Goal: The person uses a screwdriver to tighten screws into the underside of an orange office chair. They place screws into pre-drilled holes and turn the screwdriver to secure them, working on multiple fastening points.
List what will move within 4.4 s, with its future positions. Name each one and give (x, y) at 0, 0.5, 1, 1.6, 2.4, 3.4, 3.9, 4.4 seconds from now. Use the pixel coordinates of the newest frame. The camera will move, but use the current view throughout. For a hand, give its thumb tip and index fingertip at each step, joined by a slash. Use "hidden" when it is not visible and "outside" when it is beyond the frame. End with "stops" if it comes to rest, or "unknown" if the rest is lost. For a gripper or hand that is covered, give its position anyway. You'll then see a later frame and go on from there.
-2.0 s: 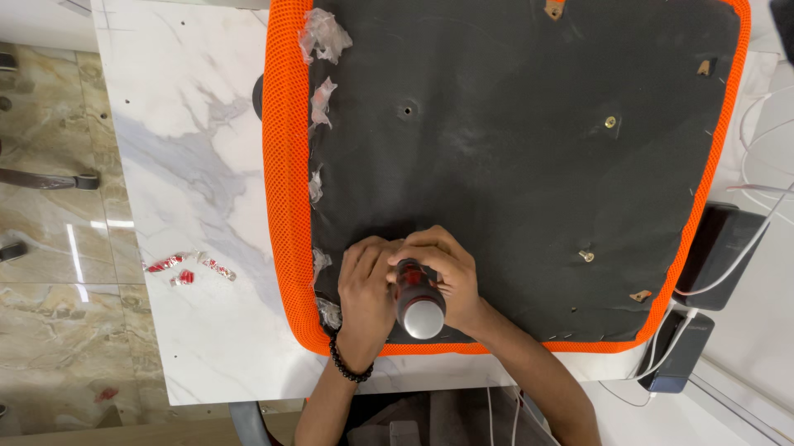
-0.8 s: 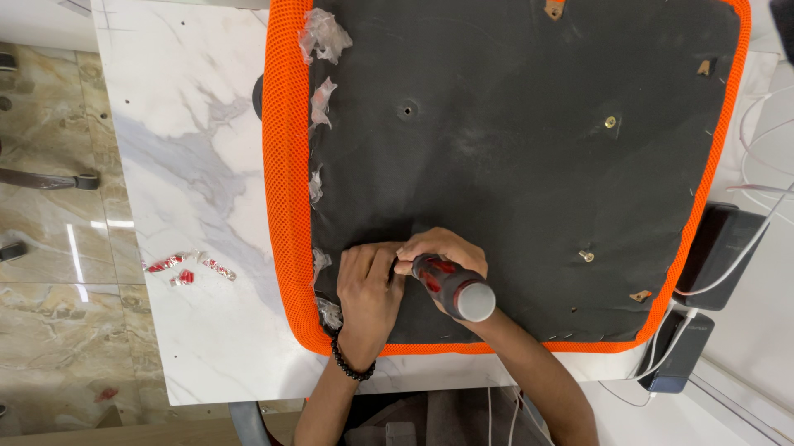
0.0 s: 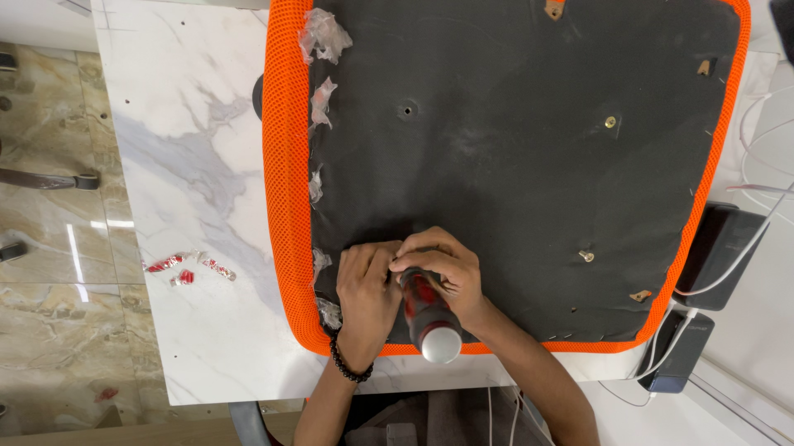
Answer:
red and black screwdriver: (419, 292) (423, 279) (440, 257) (421, 281) (437, 275) (418, 283) (416, 281) (429, 273)
right hand: (394, 273)/(394, 265) (394, 274)/(394, 258) (397, 271)/(401, 260) (402, 285)/(402, 265) (419, 274)/(414, 251) (395, 288)/(396, 265) (392, 280)/(395, 264) (406, 270)/(400, 261)

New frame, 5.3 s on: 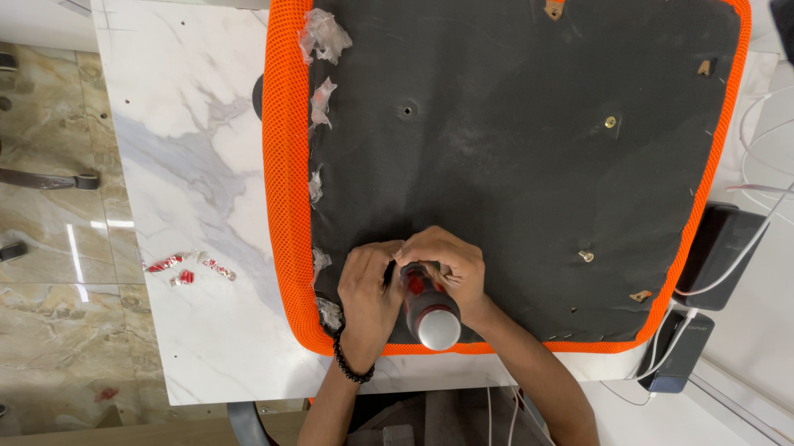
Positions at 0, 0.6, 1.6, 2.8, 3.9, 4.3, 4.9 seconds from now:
red and black screwdriver: (418, 285) (438, 281) (434, 289) (410, 306) (429, 295) (434, 280) (448, 269)

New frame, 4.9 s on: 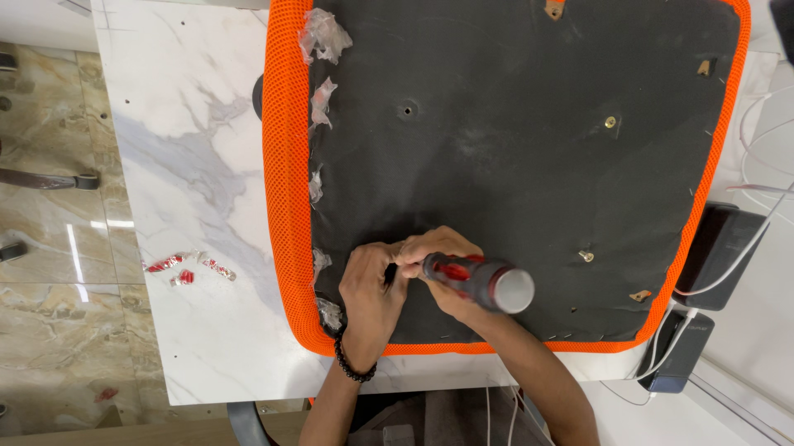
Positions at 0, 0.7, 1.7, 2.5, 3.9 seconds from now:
red and black screwdriver: (448, 269) (419, 195) (417, 181) stops
left hand: (407, 256)/(394, 262) (398, 260)/(414, 246) (407, 186)/(412, 157) stops
right hand: (401, 268)/(404, 262) (440, 216)/(433, 201) (385, 266)/(399, 245) (391, 258)/(386, 251) (400, 267)/(384, 263)

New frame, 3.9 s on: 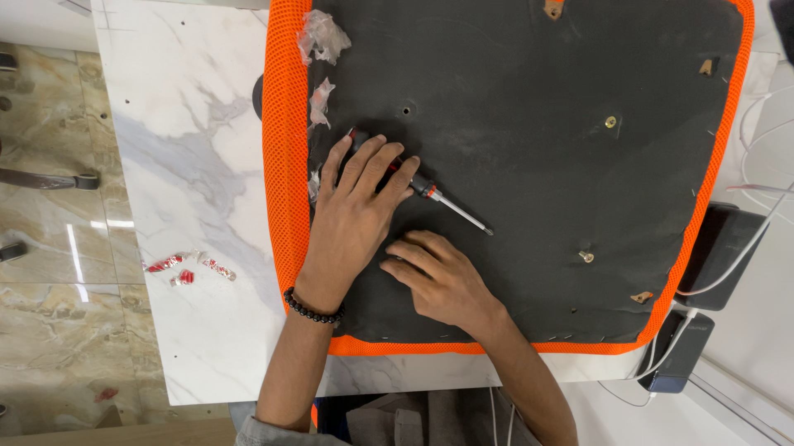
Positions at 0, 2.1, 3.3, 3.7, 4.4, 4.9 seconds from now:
right hand: (404, 268)/(388, 264) (393, 251)/(400, 237) (404, 252)/(391, 238) (398, 252)/(397, 243) (401, 251)/(400, 239) (393, 252)/(398, 234)

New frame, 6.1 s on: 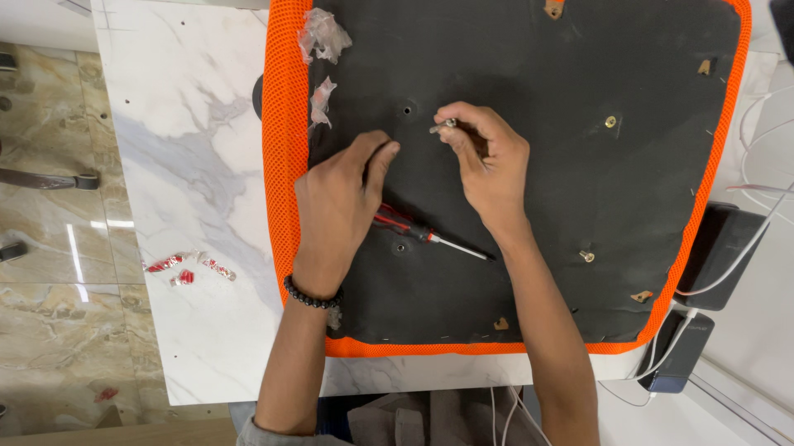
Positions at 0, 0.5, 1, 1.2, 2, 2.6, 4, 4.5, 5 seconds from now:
metal screw: (444, 125) (407, 100) (404, 104) stops
left hand: (394, 152)/(383, 148) (398, 118)/(389, 102) (393, 109)/(394, 99) (394, 112)/(397, 94) (391, 114)/(397, 81) (391, 121)/(400, 83) (374, 109)/(387, 69) stops
right hand: (441, 125)/(440, 110) (408, 102)/(403, 89) (399, 106)/(403, 95) (395, 104)/(406, 102) (390, 113)/(403, 99) (386, 111)/(405, 105) (387, 117)/(405, 104) (390, 114)/(398, 98) (387, 110)/(406, 103)

